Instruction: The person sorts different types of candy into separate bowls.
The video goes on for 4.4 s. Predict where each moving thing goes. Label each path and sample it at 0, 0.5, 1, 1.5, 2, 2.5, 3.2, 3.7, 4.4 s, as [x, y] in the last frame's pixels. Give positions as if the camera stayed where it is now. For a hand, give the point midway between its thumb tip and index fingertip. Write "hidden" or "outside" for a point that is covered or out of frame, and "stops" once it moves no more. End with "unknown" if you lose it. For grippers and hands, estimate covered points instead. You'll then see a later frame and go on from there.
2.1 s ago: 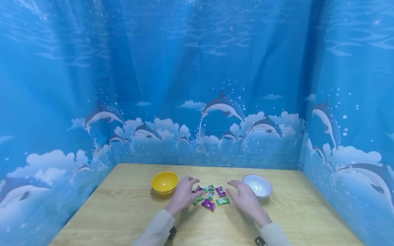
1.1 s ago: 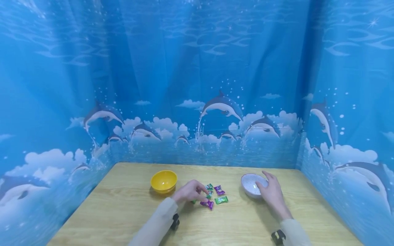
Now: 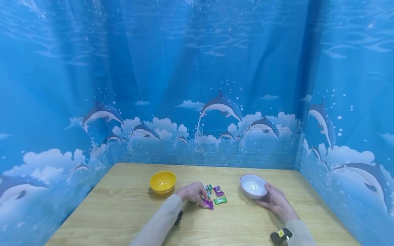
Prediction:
purple wrapped candy: [208, 204] [209, 203] [214, 195] [223, 189] [234, 183] [242, 182] [251, 191] stops
left hand: [207, 205] [207, 204] [214, 196] [223, 190] [234, 185] [242, 184] [246, 186] [240, 183] [220, 180]

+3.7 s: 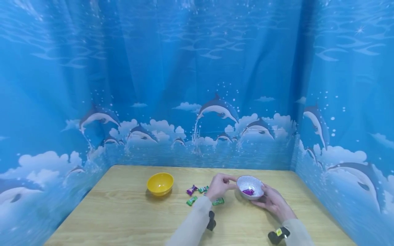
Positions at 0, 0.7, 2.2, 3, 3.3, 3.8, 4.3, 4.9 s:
purple wrapped candy: [216, 192] [216, 192] [217, 195] [221, 188] [224, 186] [231, 186] [242, 186] [244, 188]
left hand: [237, 184] [217, 181] [217, 194] [220, 185] [223, 183] [230, 184] [239, 184] [240, 187]

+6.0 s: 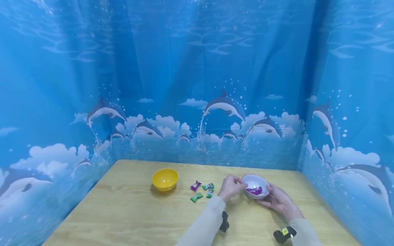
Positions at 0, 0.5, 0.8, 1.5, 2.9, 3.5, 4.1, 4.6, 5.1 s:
purple wrapped candy: [196, 186] [196, 186] [196, 186] [196, 186] [197, 187] [198, 187] [197, 187] [200, 184] [208, 182]
left hand: [245, 186] [236, 183] [225, 180] [202, 179] [199, 187] [198, 187] [197, 185] [198, 181] [206, 179]

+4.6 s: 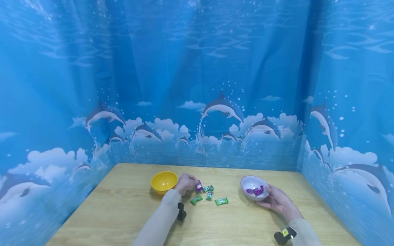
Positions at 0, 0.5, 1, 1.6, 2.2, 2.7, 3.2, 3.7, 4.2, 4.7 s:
purple wrapped candy: [199, 186] [207, 184] [215, 183] [229, 185] [242, 185] [248, 188] [250, 190] [259, 188] stops
left hand: [197, 183] [205, 181] [213, 181] [227, 182] [239, 181] [245, 186] [246, 188] [242, 186] [233, 183] [220, 183]

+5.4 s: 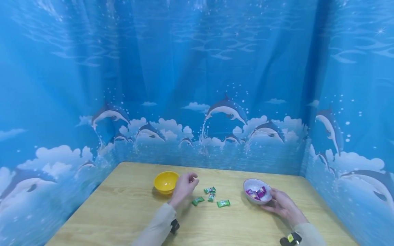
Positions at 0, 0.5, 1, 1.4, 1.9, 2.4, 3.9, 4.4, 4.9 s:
left hand: [197, 179] [174, 176] [160, 176] [154, 175] [155, 179] stops
right hand: [269, 190] [269, 190] [269, 191] [270, 191] [271, 186] [257, 184] [222, 203] [224, 207] [218, 204]

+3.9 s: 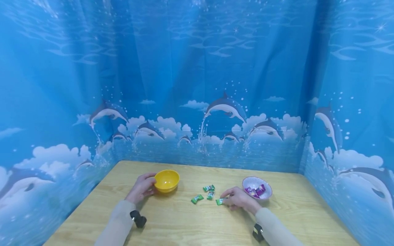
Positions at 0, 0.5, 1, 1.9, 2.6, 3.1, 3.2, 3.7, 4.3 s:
green wrapped candy: [222, 202] [221, 203] [217, 200] [188, 186] [178, 182] [168, 185] stops
right hand: [221, 201] [223, 206] [217, 202] [189, 189] [178, 184] [180, 183] [182, 183] [192, 181] [208, 180]

